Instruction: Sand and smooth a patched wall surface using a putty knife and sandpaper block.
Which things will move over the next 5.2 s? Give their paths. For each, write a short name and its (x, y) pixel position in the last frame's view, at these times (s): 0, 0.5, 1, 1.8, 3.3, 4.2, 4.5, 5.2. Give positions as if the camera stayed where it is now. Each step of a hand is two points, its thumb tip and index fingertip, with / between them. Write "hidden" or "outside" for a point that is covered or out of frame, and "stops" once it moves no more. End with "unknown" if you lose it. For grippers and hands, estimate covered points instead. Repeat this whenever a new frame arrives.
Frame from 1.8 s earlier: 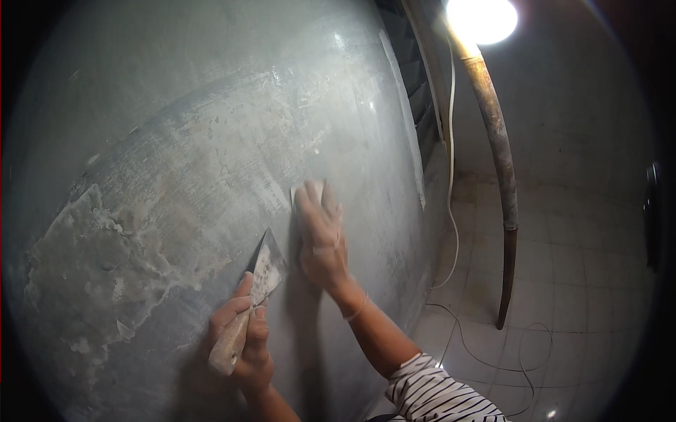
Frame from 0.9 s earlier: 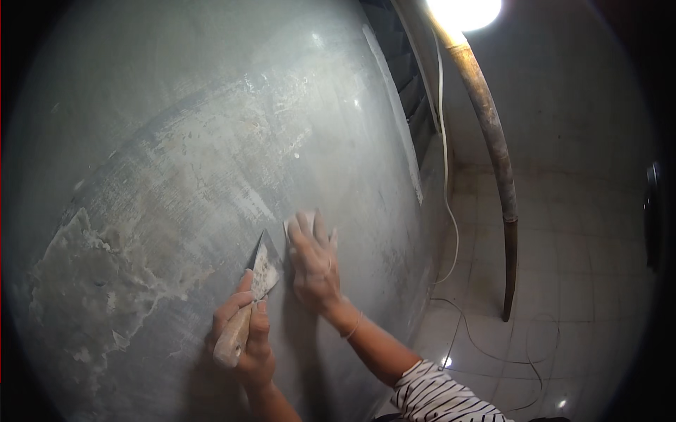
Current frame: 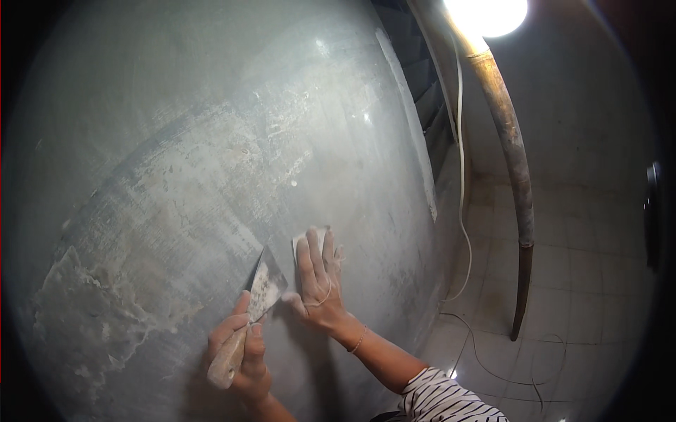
putty knife with wooden handle: (252, 316) (245, 309) (259, 305) (280, 288) (289, 266) (287, 253) (287, 245) (302, 226)
folded piece of sandpaper: (311, 245) (301, 214) (310, 175) (341, 213) (344, 163) (342, 183) (355, 186) (354, 139)
left hand: (249, 329)/(240, 318) (242, 321)/(229, 313) (257, 318)/(241, 307) (281, 301)/(263, 293) (288, 282)/(272, 271) (281, 263)/(262, 256) (282, 258)/(262, 249) (294, 235)/(280, 227)
right hand: (277, 296)/(303, 239) (273, 271)/(296, 209) (281, 243)/(301, 181) (311, 266)/(331, 207) (318, 220)/(333, 167) (329, 222)/(334, 175) (330, 221)/(348, 178) (337, 173)/(347, 138)

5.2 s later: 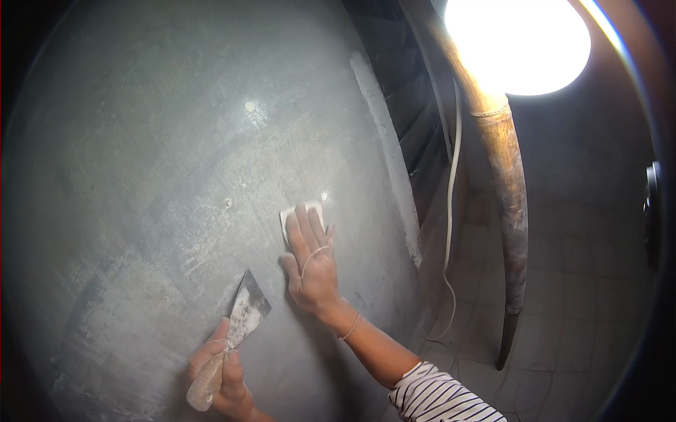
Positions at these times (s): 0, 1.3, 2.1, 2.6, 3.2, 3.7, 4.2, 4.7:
putty knife with wooden handle: (229, 344) outside outside outside hidden hidden outside outside
folded piece of sandpaper: (301, 220) (430, 406) hidden hidden outside outside outside outside
left hand: (220, 357)/(210, 345) outside outside outside unknown
right hand: (280, 263)/(290, 222) (436, 413)/(435, 407) outside (458, 402)/(449, 401) outside outside outside outside

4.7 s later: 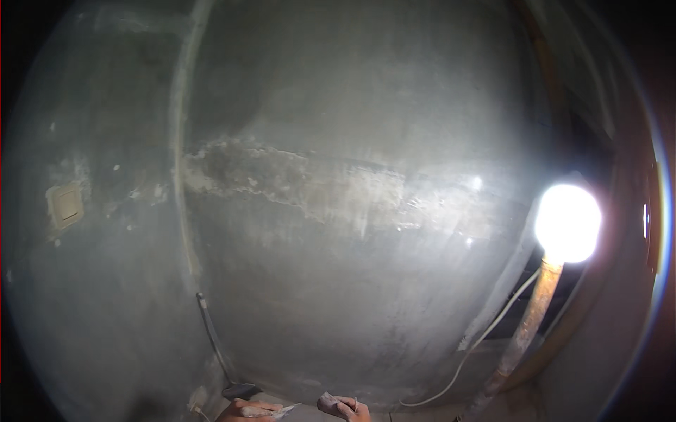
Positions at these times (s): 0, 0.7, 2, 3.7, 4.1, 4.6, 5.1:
putty knife with wooden handle: (270, 413) (295, 414) (293, 412) (257, 402) (226, 410) (207, 411) outside
folded piece of sandpaper: (332, 404) (344, 406) (352, 411) (337, 401) (306, 403) (313, 405) (273, 407)
left hand: (273, 420)/(277, 414) (294, 420)/(298, 418) (288, 417)/(290, 408) (252, 407)/(252, 400) (225, 415)/(224, 410) (206, 419)/(202, 414) outside
right hand: (339, 404)/(331, 399) (352, 408)/(348, 402) (363, 413)/(358, 406) (351, 402)/(348, 393) (321, 399)/(315, 393) (324, 401)/(320, 392) (289, 400)/(280, 394)

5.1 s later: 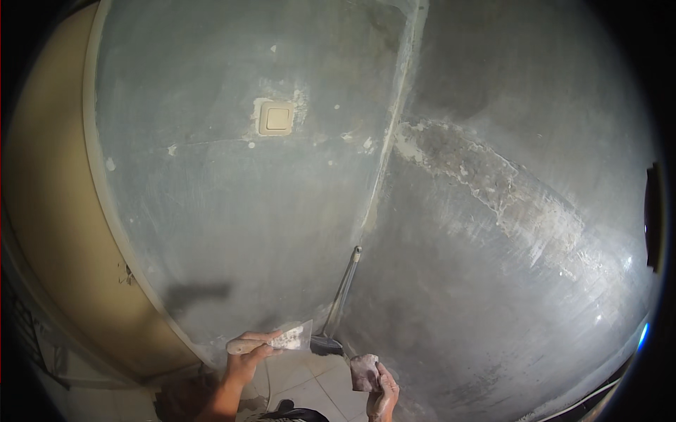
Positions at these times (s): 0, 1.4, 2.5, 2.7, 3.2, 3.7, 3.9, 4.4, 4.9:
putty knife with wooden handle: (271, 342) (206, 303) (143, 210) (138, 206) (133, 189) (154, 171) (156, 166) (157, 172) (154, 193)
folded piece of sandpaper: (364, 372) (308, 331) (185, 206) (196, 154) (231, 134) (221, 125) (212, 153) (215, 154) (205, 202)
left hand: (269, 348)/(268, 341) (203, 308)/(200, 301) (135, 216)/(133, 207) (133, 214)/(130, 206) (127, 195)/(123, 192) (148, 181)/(143, 173) (151, 175)/(146, 167) (151, 183)/(147, 174) (148, 203)/(146, 194)
right hand: (383, 374)/(379, 365) (309, 340)/(305, 323) (169, 228)/(176, 205) (181, 181)/(188, 153) (194, 161)/(214, 136) (192, 152)/(222, 128) (190, 164)/(219, 142) (188, 179)/(218, 155) (189, 211)/(211, 189)

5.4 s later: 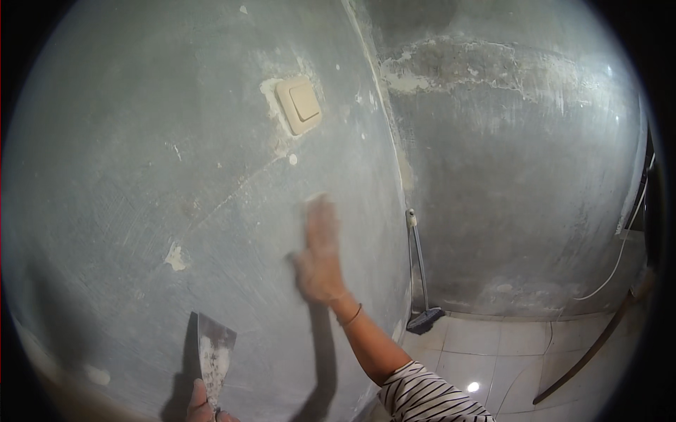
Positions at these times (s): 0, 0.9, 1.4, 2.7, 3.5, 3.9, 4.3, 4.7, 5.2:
putty knife with wooden handle: (213, 390) (257, 359) (272, 336) (270, 319) (283, 256) (258, 315) (257, 319) (261, 323) (259, 313)
folded piece of sandpaper: (316, 206) (308, 291) (334, 219) (338, 252) (358, 182) (322, 219) (320, 227) (323, 249) (291, 222)
left hand: (213, 414)/(204, 406) (264, 365)/(249, 362) (280, 350)/(261, 342) (268, 329)/(245, 332) (236, 363)/(217, 352) (254, 329)/(239, 328) (249, 327)/(233, 327) (253, 331)/(235, 333) (256, 321)/(230, 327)
right hand: (275, 275)/(302, 224) (289, 312)/(311, 268) (314, 264)/(335, 221) (324, 285)/(324, 239) (295, 267)/(290, 223) (319, 261)/(317, 218) (314, 268)/(312, 225) (312, 290)/(308, 243) (292, 283)/(291, 225)

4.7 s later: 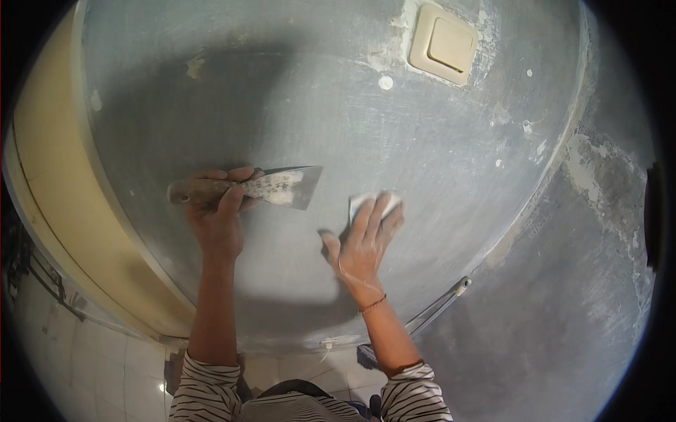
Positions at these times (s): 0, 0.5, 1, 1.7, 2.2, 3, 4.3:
putty knife with wooden handle: (245, 189) (251, 179) (236, 169) (174, 176) (212, 240) (249, 240) (232, 216)
folded piece of sandpaper: (372, 211) (372, 154) (345, 152) (290, 134) (276, 158) hidden (299, 168)
left hand: (232, 186)/(219, 171) (240, 181)/(220, 162) (222, 169)/(202, 156) (166, 179)/(147, 171) (229, 267)/(218, 256) (254, 233)/(248, 212) (245, 203)/(232, 174)
right hand: (321, 226)/(368, 192) (309, 197)/(369, 157) (286, 196)/(345, 149) (240, 183)/(293, 129) (247, 197)/(281, 149) unknown

